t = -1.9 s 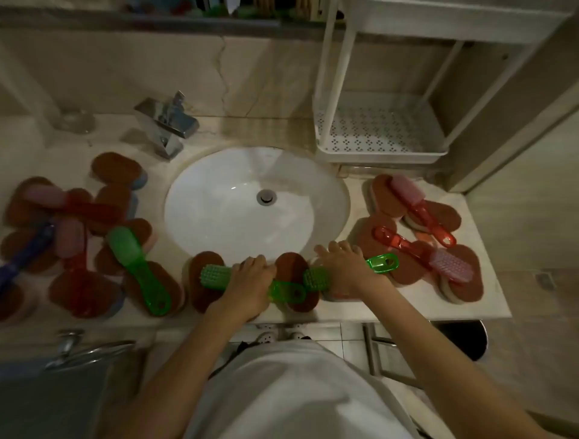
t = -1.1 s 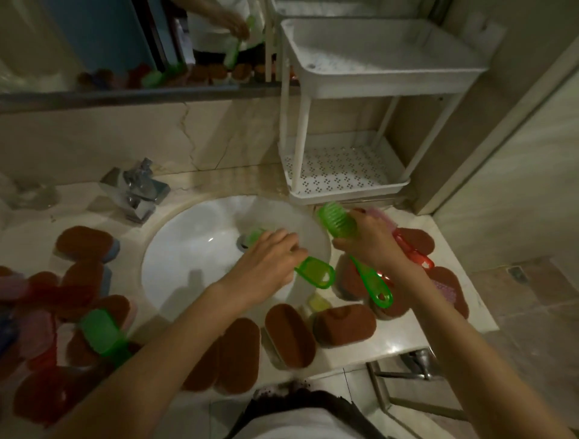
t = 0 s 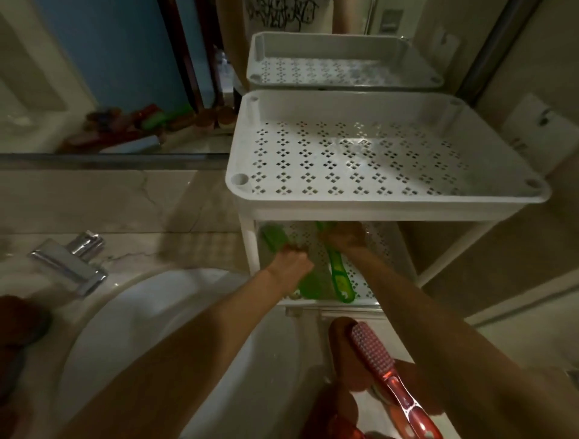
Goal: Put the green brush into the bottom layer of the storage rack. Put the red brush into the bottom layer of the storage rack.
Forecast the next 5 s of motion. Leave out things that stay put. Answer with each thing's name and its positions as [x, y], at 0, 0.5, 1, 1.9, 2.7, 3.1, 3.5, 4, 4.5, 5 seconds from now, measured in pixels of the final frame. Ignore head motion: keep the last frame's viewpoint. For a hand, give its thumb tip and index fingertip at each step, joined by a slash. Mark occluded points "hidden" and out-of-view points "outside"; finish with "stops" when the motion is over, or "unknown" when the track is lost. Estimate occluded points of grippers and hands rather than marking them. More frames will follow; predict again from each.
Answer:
green brush: [291, 261] [291, 261] [288, 263] [283, 250] [274, 252] stops
green brush: [335, 258] [324, 258] [324, 258] [305, 255] [296, 254] [295, 247] stops
red brush with pink bristles: [393, 379] [393, 379] [393, 379] [393, 379] [393, 379] [393, 379] [389, 374] [423, 401] [417, 367] [379, 300]
red brush with pink bristles: [348, 429] [348, 429] [348, 429] [348, 429] [348, 429] [348, 429] [348, 429] outside [345, 404] [304, 293]
left hand: [294, 260]/[298, 260] [302, 270]/[304, 271] [291, 262]/[286, 237] [280, 260]/[278, 253] [282, 262]/[283, 262] [297, 311]/[304, 311] [325, 395]/[331, 382] outside/[372, 417] [314, 392]/[308, 420] [281, 309]/[294, 318]
right hand: [315, 230]/[331, 221] [320, 241]/[327, 240] [334, 255]/[338, 261] [313, 259]/[315, 247] [306, 260]/[308, 253] [360, 325]/[364, 307] [379, 385]/[402, 367] [421, 406]/[435, 389] [413, 369]/[416, 363] [369, 294]/[374, 307]

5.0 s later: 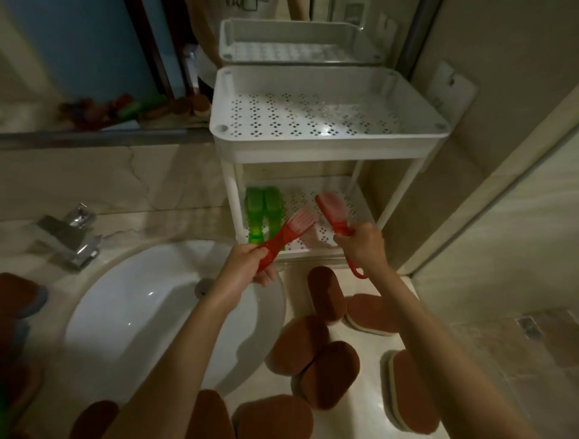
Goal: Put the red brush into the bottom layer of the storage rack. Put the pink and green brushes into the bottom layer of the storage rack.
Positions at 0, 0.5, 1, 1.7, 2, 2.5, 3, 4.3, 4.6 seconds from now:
red brush with pink bristles: [342, 232] [306, 216] [294, 217] stops
red brush with pink bristles: [282, 238] [264, 206] [261, 208] [314, 203] [317, 213] [312, 215] stops
left hand: [264, 249]/[275, 255] [263, 211]/[271, 209] [262, 214]/[269, 213] [304, 212]/[310, 221] [285, 217]/[287, 227] [286, 240]/[293, 231] [283, 239]/[306, 219] [166, 307]/[177, 296] [12, 395]/[32, 377]
right hand: [336, 236]/[341, 245] [300, 210]/[309, 220] [288, 230]/[292, 230] [315, 203]/[318, 203] [323, 218]/[319, 219] [311, 213]/[311, 219] [310, 217]/[312, 218] [206, 303]/[205, 302] [79, 368]/[92, 359]

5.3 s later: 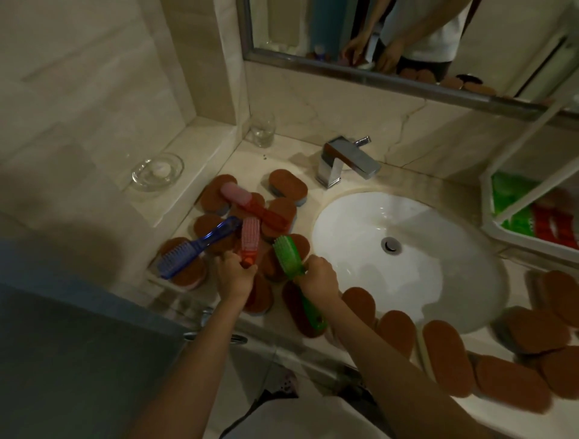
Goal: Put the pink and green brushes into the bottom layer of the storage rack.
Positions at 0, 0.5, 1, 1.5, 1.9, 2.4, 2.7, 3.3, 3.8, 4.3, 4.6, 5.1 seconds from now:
red brush with pink bristles: [248, 253] [252, 228] [441, 240] [578, 237] [558, 205] [552, 205] [554, 207] [565, 207] outside outside outside outside
green brush: [299, 281] [322, 252] [518, 264] outside outside outside stops
left hand: [257, 267]/[241, 263] [248, 232]/[247, 236] [444, 236]/[439, 236] outside [564, 201]/[574, 207] [557, 204]/[570, 204] [561, 206]/[576, 206] outside/[577, 209] outside [571, 215]/[562, 220] [562, 220]/[557, 222] [565, 212]/[565, 213]
right hand: [297, 273]/[303, 269] [322, 243]/[324, 241] [511, 254]/[520, 254] outside outside outside outside outside outside outside outside outside

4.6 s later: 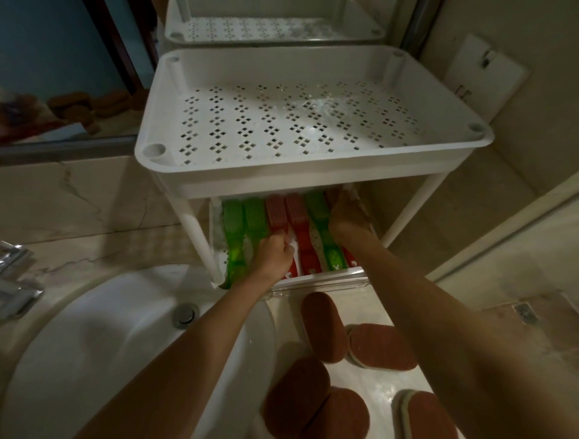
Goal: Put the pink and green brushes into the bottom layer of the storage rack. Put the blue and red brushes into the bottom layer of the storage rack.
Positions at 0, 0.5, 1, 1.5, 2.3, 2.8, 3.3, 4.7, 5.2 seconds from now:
red brush with pink bristles: [341, 226] [340, 213] stops
blue brush: outside outside outside outside outside outside [129, 367] [259, 257] [265, 257]
red brush with pink bristles: outside outside outside outside outside outside [220, 363] [325, 239] [326, 235]
left hand: [286, 242]/[290, 240] [277, 238]/[285, 233] [104, 358]/[118, 343] outside outside outside [126, 376]/[159, 341] [298, 259]/[296, 249] [282, 265]/[269, 242]
right hand: [337, 204]/[342, 194] [328, 223]/[342, 196] [191, 339]/[190, 320] outside outside outside [229, 392]/[218, 397] [321, 245]/[323, 238] [307, 237]/[302, 240]

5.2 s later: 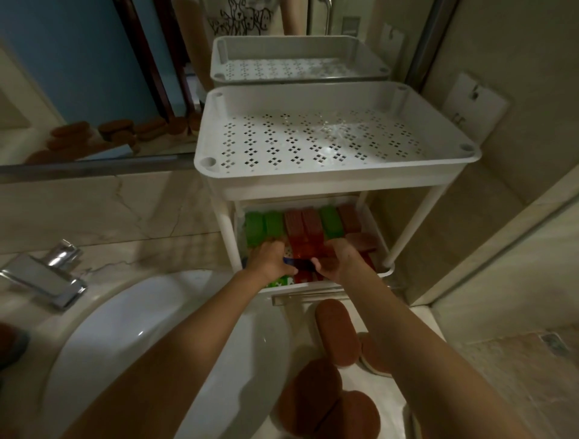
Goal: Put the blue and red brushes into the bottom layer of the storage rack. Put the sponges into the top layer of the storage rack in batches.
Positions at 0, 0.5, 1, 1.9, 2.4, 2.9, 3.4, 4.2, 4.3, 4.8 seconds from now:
brown and yellow oval sponge: outside outside outside outside outside outside outside [179, 243] [204, 187] [274, 127]
brown and blue oval sponge: outside outside outside outside outside outside outside [299, 266] [314, 208] [336, 120]
left hand: [298, 270]/[287, 250] [290, 267]/[284, 255] [293, 271]/[288, 257] [293, 265]/[285, 252] [252, 330]/[254, 314] outside outside [211, 325]/[160, 159] [235, 266]/[188, 97] [289, 158]/[280, 79]
right hand: [321, 246]/[317, 248] [330, 243]/[323, 245] [333, 257]/[323, 243] [336, 261]/[327, 244] [301, 336]/[299, 312] outside outside [261, 286]/[316, 213] [278, 212]/[342, 155] [319, 84]/[356, 83]

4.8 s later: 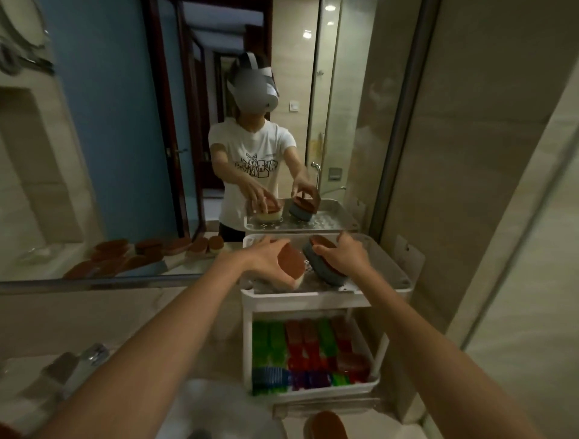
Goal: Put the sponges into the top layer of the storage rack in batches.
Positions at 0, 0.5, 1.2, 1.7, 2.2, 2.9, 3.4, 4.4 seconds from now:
brown and yellow oval sponge: [286, 263] [274, 259] [271, 255] stops
brown and blue oval sponge: [325, 260] [311, 260] [302, 255] [299, 255] [303, 259] stops
brown and blue oval sponge: outside outside outside outside outside outside outside [281, 233]
brown and pink oval sponge: outside outside outside outside outside outside outside [343, 245]
left hand: [297, 286]/[291, 237] [279, 271]/[279, 246] [275, 264]/[270, 246] [276, 255]/[273, 246] [262, 294]/[265, 284] outside outside [295, 239]/[265, 217]
right hand: [314, 243]/[336, 240] [313, 273]/[308, 252] [301, 265]/[301, 249] [301, 264]/[299, 252] [301, 306]/[300, 289] outside outside [331, 240]/[342, 240]

